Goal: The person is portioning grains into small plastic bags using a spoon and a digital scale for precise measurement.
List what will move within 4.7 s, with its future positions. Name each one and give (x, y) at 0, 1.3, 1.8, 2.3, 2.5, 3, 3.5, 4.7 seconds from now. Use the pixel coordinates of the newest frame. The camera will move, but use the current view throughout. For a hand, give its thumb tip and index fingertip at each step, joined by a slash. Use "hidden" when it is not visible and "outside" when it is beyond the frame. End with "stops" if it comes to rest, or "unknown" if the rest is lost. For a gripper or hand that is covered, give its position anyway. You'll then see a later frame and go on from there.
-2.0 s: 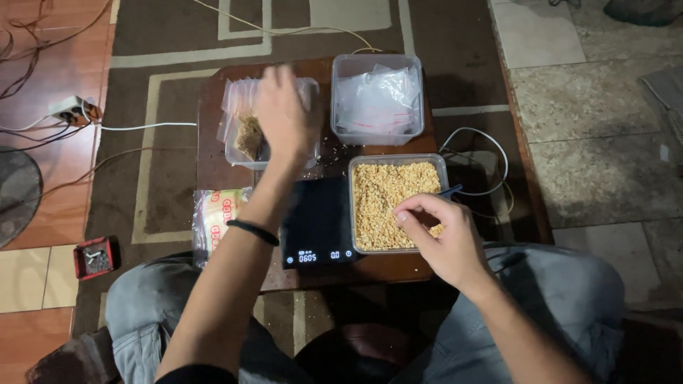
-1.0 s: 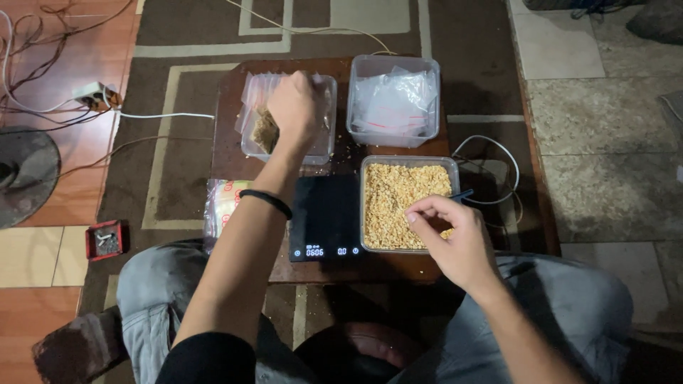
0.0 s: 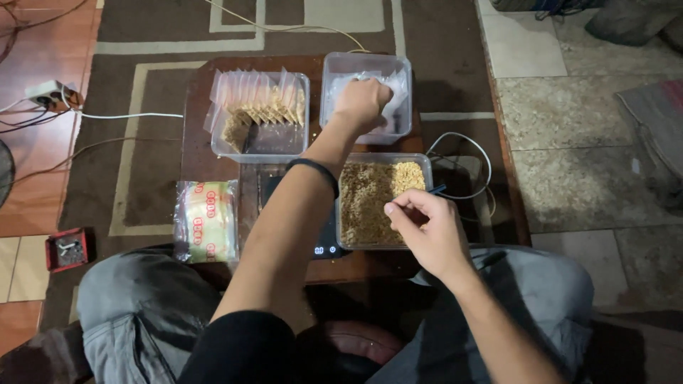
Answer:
small clear zip bag: hidden (353, 209) (352, 230) (368, 218) (366, 223) (356, 219) (350, 213) (342, 214)
left hand: (379, 123)/(377, 110) (324, 215)/(317, 184) (343, 232)/(344, 211) (344, 229)/(331, 202) (349, 237)/(351, 218) (329, 220)/(333, 227) (329, 218)/(322, 226) (327, 226)/(326, 230)
right hand: (391, 209)/(388, 219) (372, 202)/(367, 200) (350, 226)/(357, 230) (367, 210)/(371, 210) (373, 228)/(373, 221) (361, 239)/(362, 211) (369, 215)/(364, 197) (364, 205)/(363, 203)

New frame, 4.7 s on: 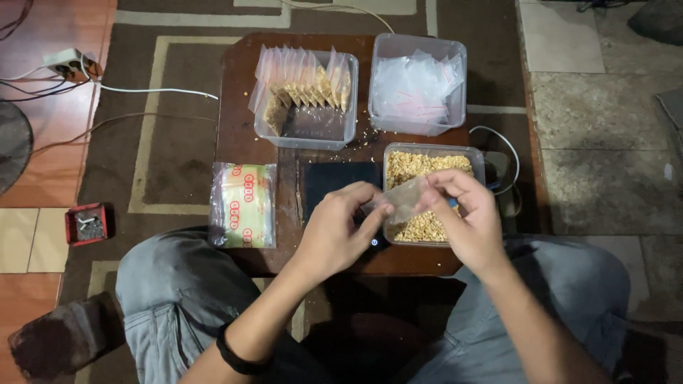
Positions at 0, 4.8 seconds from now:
small clear zip bag: (401, 199) (398, 177)
left hand: (389, 210)/(385, 215) (88, 215)/(163, 179)

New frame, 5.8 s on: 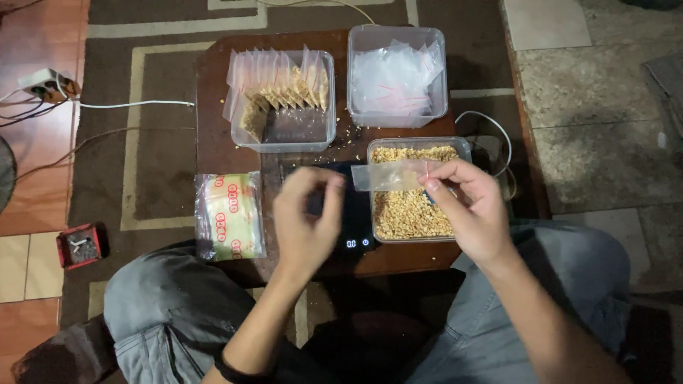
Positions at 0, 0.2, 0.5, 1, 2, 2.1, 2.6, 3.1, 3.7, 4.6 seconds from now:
small clear zip bag: (393, 176) (383, 199) (371, 220) (355, 198) (359, 205) (356, 205) (355, 210) (364, 217) (360, 207) (373, 213)
blue plastic spoon: (431, 195) (431, 195) (431, 195) (431, 195) (434, 177) (437, 170) (403, 187) (429, 191) (430, 180) (436, 173)
left hand: (338, 180)/(344, 182) (378, 208)/(371, 181) (390, 232)/(393, 220) (352, 189)/(373, 185) (362, 197)/(372, 186) (364, 201)/(369, 187) (365, 203)/(363, 189) (383, 212)/(372, 192) (374, 210)/(361, 186) (389, 218)/(376, 198)
right hand: (424, 183)/(424, 186) (402, 207)/(405, 210) (394, 235)/(397, 237) (479, 169)/(484, 155) (440, 176)/(433, 171) (443, 169)/(435, 162) (427, 192)/(413, 185) (436, 184)/(434, 185) (432, 173)/(427, 182) (437, 164)/(430, 175)

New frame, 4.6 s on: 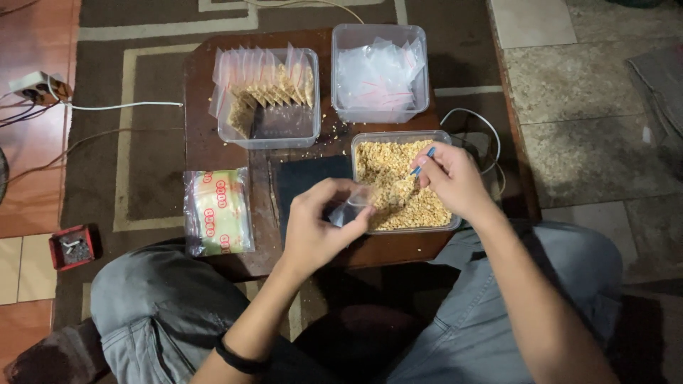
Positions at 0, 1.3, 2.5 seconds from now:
small clear zip bag: (355, 206) (406, 185) (351, 160)
left hand: (371, 210)/(359, 191) (418, 192)/(397, 165) (348, 157)/(344, 135)
right hand: (422, 159)/(415, 170) (436, 153)/(426, 154) (431, 159)/(424, 158)

